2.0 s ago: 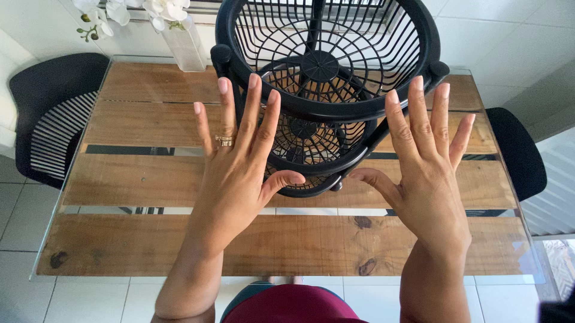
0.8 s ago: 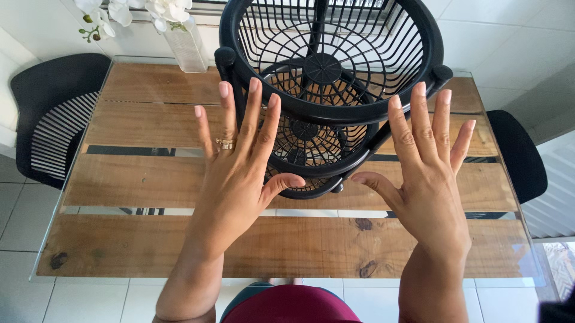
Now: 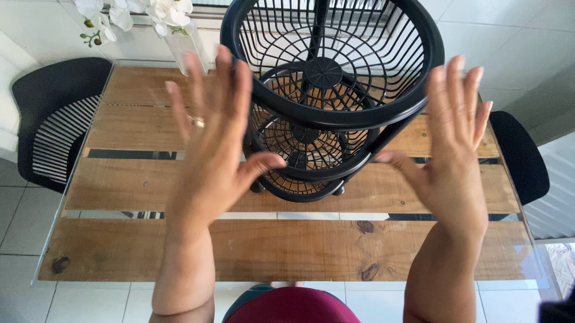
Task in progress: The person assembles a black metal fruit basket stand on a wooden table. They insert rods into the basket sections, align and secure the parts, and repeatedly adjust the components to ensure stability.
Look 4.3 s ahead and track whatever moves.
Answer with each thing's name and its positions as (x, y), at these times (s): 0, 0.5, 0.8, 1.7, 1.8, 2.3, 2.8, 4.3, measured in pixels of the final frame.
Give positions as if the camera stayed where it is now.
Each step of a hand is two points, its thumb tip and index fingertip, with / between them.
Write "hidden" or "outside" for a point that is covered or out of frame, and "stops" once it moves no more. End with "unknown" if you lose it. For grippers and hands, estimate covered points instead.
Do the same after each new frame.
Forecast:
black tiered basket stand: (311, 127) (310, 126) (314, 134) (310, 105) (310, 105) (316, 98) (310, 120) (291, 124)
round black basket: (328, 57) (328, 56) (332, 65) (284, 6) (277, 8) (339, 15) (327, 44) (317, 45)
left hand: (283, 162)/(239, 75) (238, 117)/(218, 82) (247, 149)/(244, 143) (246, 143)/(256, 141) (247, 146)/(255, 142) (240, 127)/(258, 124) (238, 141)/(246, 134) (236, 89)/(232, 75)
right hand: (375, 157)/(435, 75) (397, 120)/(440, 94) (378, 156)/(388, 138) (376, 120)/(381, 100) (375, 117)/(380, 97) (376, 125)/(378, 110) (359, 156)/(363, 142) (304, 114)/(297, 77)

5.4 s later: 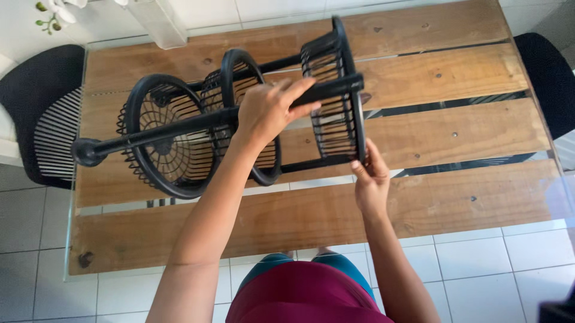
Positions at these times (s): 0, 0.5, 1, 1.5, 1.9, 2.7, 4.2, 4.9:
black tiered basket stand: (229, 121) (248, 125) (251, 123) (248, 125) (246, 127) (243, 126) (243, 122) (243, 129)
round black basket: (334, 97) (337, 109) (338, 110) (337, 113) (337, 115) (333, 107) stops
left hand: (319, 107)/(311, 80) (333, 122)/(331, 101) (345, 133)/(344, 109) (345, 136)/(342, 116) (346, 137)/(342, 117) (349, 124)/(336, 115) stops
right hand: (351, 162)/(365, 139) (349, 171)/(356, 149) (354, 166)/(370, 133) (365, 165)/(391, 129) (388, 154)/(410, 129) (349, 131)/(356, 125) (351, 128)/(348, 124) (351, 126)/(348, 128)

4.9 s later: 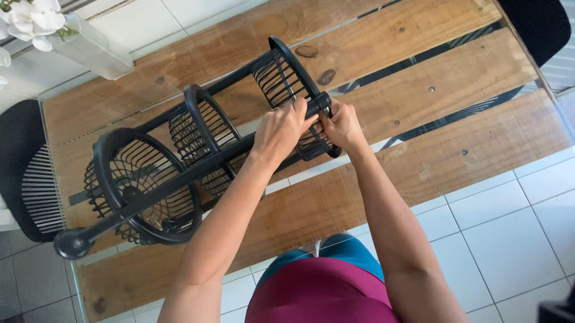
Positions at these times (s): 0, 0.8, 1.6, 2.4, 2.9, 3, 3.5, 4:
black tiered basket stand: (199, 145) (201, 134) (201, 137) (202, 150) (193, 165) (195, 166) stops
round black basket: (296, 97) (304, 96) (299, 93) (298, 122) (295, 128) (294, 130) (298, 129) (301, 130)
left hand: (317, 115)/(298, 108) (318, 111)/(297, 104) (309, 151)/(282, 145) (307, 201)/(294, 186) (288, 118)/(268, 95) (290, 114)/(267, 106) (295, 114)/(271, 109) (297, 117)/(271, 112)
right hand: (320, 111)/(317, 114) (335, 103)/(332, 108) (334, 121)/(331, 118) (306, 135)/(307, 115) (315, 159)/(324, 126) (317, 154)/(329, 114) (306, 142)/(317, 99) (339, 124)/(358, 87)

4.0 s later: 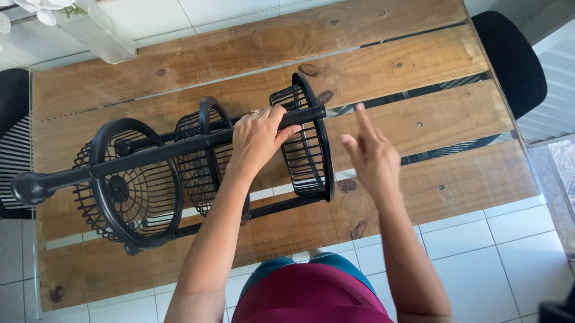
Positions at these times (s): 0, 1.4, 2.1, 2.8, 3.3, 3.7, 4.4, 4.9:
black tiered basket stand: (201, 161) (208, 156) (206, 157) (208, 160) (202, 142) (199, 145) (191, 142) (197, 148)
round black basket: (304, 140) (311, 137) (310, 129) (310, 134) (317, 120) (311, 121) (297, 119) (293, 127)
left hand: (302, 127)/(278, 120) (312, 130)/(303, 120) (316, 128)/(302, 119) (313, 124)/(300, 118) (309, 132)/(296, 117) (306, 142)/(294, 132) (296, 172)/(294, 172) (305, 199)/(298, 185)
right hand: (340, 139)/(361, 107) (326, 129)/(325, 134) (326, 125)/(325, 129) (331, 126)/(334, 119) (339, 123)/(335, 120) (335, 128)/(333, 125) (327, 196)/(327, 155) (306, 137)/(312, 116)

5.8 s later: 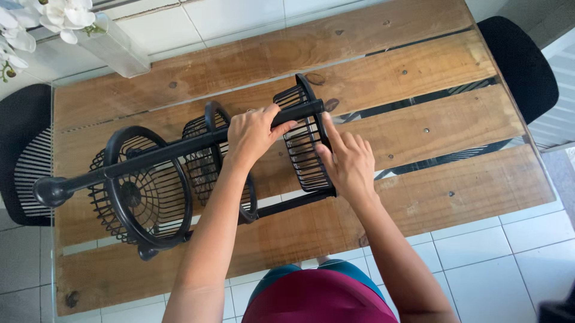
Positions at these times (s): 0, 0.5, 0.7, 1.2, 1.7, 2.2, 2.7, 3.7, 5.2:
black tiered basket stand: (207, 161) (206, 161) (204, 162) (206, 162) (203, 163) (205, 163) (206, 159) (197, 164) (200, 148)
round black basket: (306, 136) (307, 138) (306, 138) (308, 140) (309, 138) (312, 134) (311, 130) (335, 128) (386, 99)
left hand: (297, 124)/(275, 117) (299, 125)/(274, 120) (298, 125)/(273, 120) (301, 127)/(277, 122) (313, 136)/(289, 125) (317, 133)/(293, 125) (318, 132)/(294, 125) (307, 131)/(283, 122) (341, 132)/(331, 122)
right hand: (318, 147)/(328, 115) (314, 147)/(330, 109) (370, 132)/(397, 96) (324, 131)/(333, 121) (317, 132)/(316, 133) (322, 131)/(321, 131) (326, 127)/(323, 129) (350, 124)/(348, 128) (430, 130)/(453, 115)

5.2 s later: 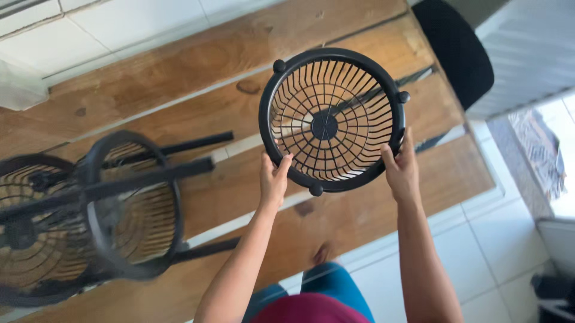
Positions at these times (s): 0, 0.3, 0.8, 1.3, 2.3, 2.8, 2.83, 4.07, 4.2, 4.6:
black tiered basket stand: (103, 211) (103, 211) (103, 211) (103, 211) (78, 221) (90, 226) (89, 227) (76, 239) (77, 236) (81, 255)
round black basket: (330, 122) (357, 42) (356, 23) (356, 106) stops
left hand: (288, 156)/(278, 143) (308, 94)/(296, 85) (311, 72)/(301, 72) (315, 82)/(293, 82) (142, 265)/(109, 249) (162, 284)/(145, 268) (162, 284)/(144, 267) (122, 279)/(111, 258) (122, 277)/(112, 256) (123, 285)/(113, 266)
right hand: (382, 146)/(406, 125) (402, 76)/(415, 57) (396, 56)/(406, 39) (403, 54)/(418, 34) (194, 271)/(189, 231) (214, 262)/(209, 247) (214, 261)/(208, 247) (305, 239)/(311, 204) (305, 232)/(314, 200) (206, 262)/(196, 229)

